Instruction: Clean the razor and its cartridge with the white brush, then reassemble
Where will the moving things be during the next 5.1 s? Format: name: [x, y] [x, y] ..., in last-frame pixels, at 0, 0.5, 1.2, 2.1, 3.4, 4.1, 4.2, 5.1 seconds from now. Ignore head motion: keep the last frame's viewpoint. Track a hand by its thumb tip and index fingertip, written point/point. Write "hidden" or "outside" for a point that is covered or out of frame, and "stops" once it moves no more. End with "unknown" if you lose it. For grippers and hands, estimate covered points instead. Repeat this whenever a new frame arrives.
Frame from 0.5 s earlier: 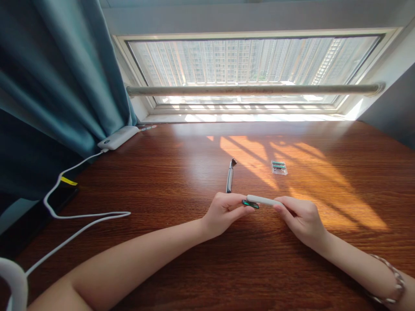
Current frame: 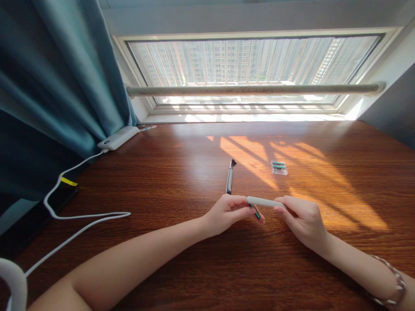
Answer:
white toothbrush: [272, 204] [272, 198] [273, 201] [277, 200] [282, 195] stops
green and black razor cartridge: [255, 212] [249, 207] [247, 201] [250, 201] [252, 202] [252, 200] [252, 200] [250, 196]
left hand: [257, 211]/[265, 219] [255, 207]/[256, 217] [255, 210]/[252, 207] [252, 209]/[253, 203] [254, 211]/[253, 205] [254, 209]/[253, 205] [254, 209]/[253, 206] [252, 202]/[253, 201]
right hand: [276, 207]/[272, 207] [277, 204]/[273, 204] [279, 205]/[275, 205] [280, 204]/[276, 204] [278, 192]/[280, 197] [280, 192]/[288, 201] [280, 192]/[289, 201] [278, 190]/[280, 186]

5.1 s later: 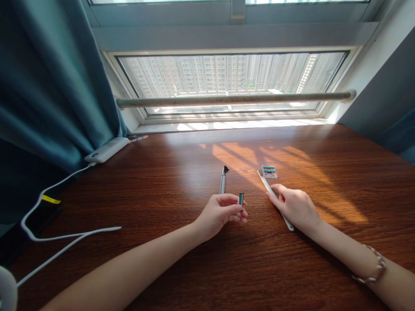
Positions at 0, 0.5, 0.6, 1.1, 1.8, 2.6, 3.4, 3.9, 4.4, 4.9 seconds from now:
white toothbrush: [274, 198] [263, 184] stops
green and black razor cartridge: [241, 201] [240, 204] [239, 204] [242, 204] [242, 209] [242, 209] [248, 189] [247, 194] [255, 189] [254, 195]
silver and black razor handle: [223, 183] [223, 183] [223, 183] [223, 183] [223, 183] [223, 183] [229, 185] [235, 197] [230, 203] [236, 217]
left hand: [243, 207]/[245, 206] [242, 206]/[243, 210] [242, 205]/[241, 210] [241, 203]/[243, 212] [241, 213]/[242, 204] [243, 209]/[251, 214] [226, 194]/[223, 197] [233, 209]/[232, 202] [230, 188]/[243, 209] [244, 210]/[247, 217]
right hand: [270, 194]/[271, 190] [244, 221]/[241, 197] [240, 219]/[237, 198] [247, 212]/[236, 196] [242, 216]/[237, 204] [246, 220]/[241, 200] [248, 201]/[247, 184] [248, 208]/[244, 188] [257, 200]/[250, 182] [261, 206]/[248, 186]

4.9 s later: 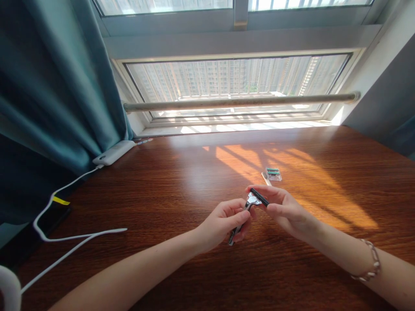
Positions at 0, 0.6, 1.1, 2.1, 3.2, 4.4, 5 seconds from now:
silver and black razor handle: [241, 219] [244, 222] [244, 224] [244, 223] [243, 225] stops
left hand: [250, 213]/[253, 220] [252, 217]/[256, 228] [253, 218]/[252, 231] [253, 217]/[253, 229] [252, 217]/[253, 230] [252, 220]/[254, 235] [252, 220]/[253, 232]
right hand: [267, 208]/[253, 189] [270, 211]/[253, 190] [269, 211]/[252, 191] [267, 210]/[251, 191] [265, 211]/[251, 192] [266, 215]/[248, 197] [266, 210]/[249, 195]

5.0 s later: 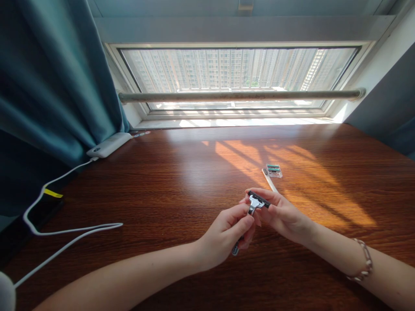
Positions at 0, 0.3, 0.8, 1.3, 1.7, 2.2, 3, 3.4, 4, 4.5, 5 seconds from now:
left hand: [253, 218]/[254, 229] [252, 215]/[256, 228] [247, 208]/[251, 228] [252, 216]/[255, 229] stops

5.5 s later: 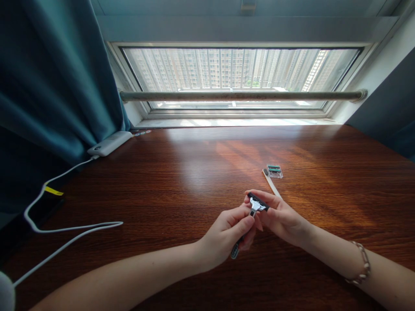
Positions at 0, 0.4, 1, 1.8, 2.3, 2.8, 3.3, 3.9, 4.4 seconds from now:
green and black razor cartridge: [258, 201] [258, 201] [259, 203] [259, 205] [259, 206] [260, 203] [260, 203] [257, 198] [242, 183]
silver and black razor handle: [245, 229] [245, 229] [246, 231] [246, 233] [243, 235] [243, 232] [244, 232] [243, 227] [234, 211]
left hand: [253, 217]/[257, 232] [254, 217]/[258, 232] [255, 219]/[258, 233] [255, 219]/[258, 235] [257, 221]/[259, 235] [255, 219]/[259, 233] [256, 221]/[259, 234] [256, 218]/[258, 225] [236, 190]/[247, 200]
right hand: [265, 211]/[250, 192] [265, 210]/[250, 192] [268, 213]/[249, 194] [268, 215]/[248, 197] [268, 218]/[247, 198] [269, 215]/[249, 196] [270, 216]/[249, 197] [266, 209]/[249, 191] [256, 201]/[248, 185]

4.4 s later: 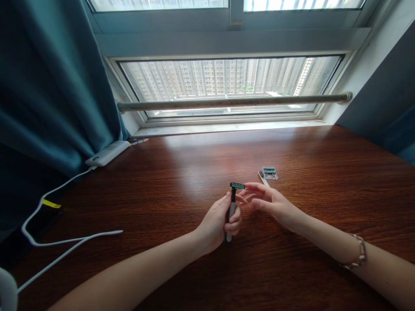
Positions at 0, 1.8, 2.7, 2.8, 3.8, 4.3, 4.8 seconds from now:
white toothbrush: [267, 184] [267, 184] [275, 201] [274, 201] [264, 200] stops
green and black razor cartridge: [238, 186] [233, 182] [253, 172] [254, 171] [250, 167] [252, 167] [254, 167]
silver and black razor handle: [231, 213] [227, 208] [258, 194] [257, 194] [250, 189] stops
clear plastic case of spare cartridges: [270, 173] [270, 173] [270, 173] [270, 173] [270, 173] [272, 175] [320, 172]
left hand: [232, 193]/[243, 202] [232, 189]/[235, 199] [267, 180]/[264, 184] [268, 181]/[263, 186] [261, 175]/[255, 183] [264, 177]/[257, 185] [265, 177]/[258, 186]
right hand: [252, 202]/[244, 187] outside [279, 207]/[284, 209] [277, 209]/[285, 212] [269, 180]/[273, 156] [274, 183]/[277, 155] [322, 180]/[326, 151]

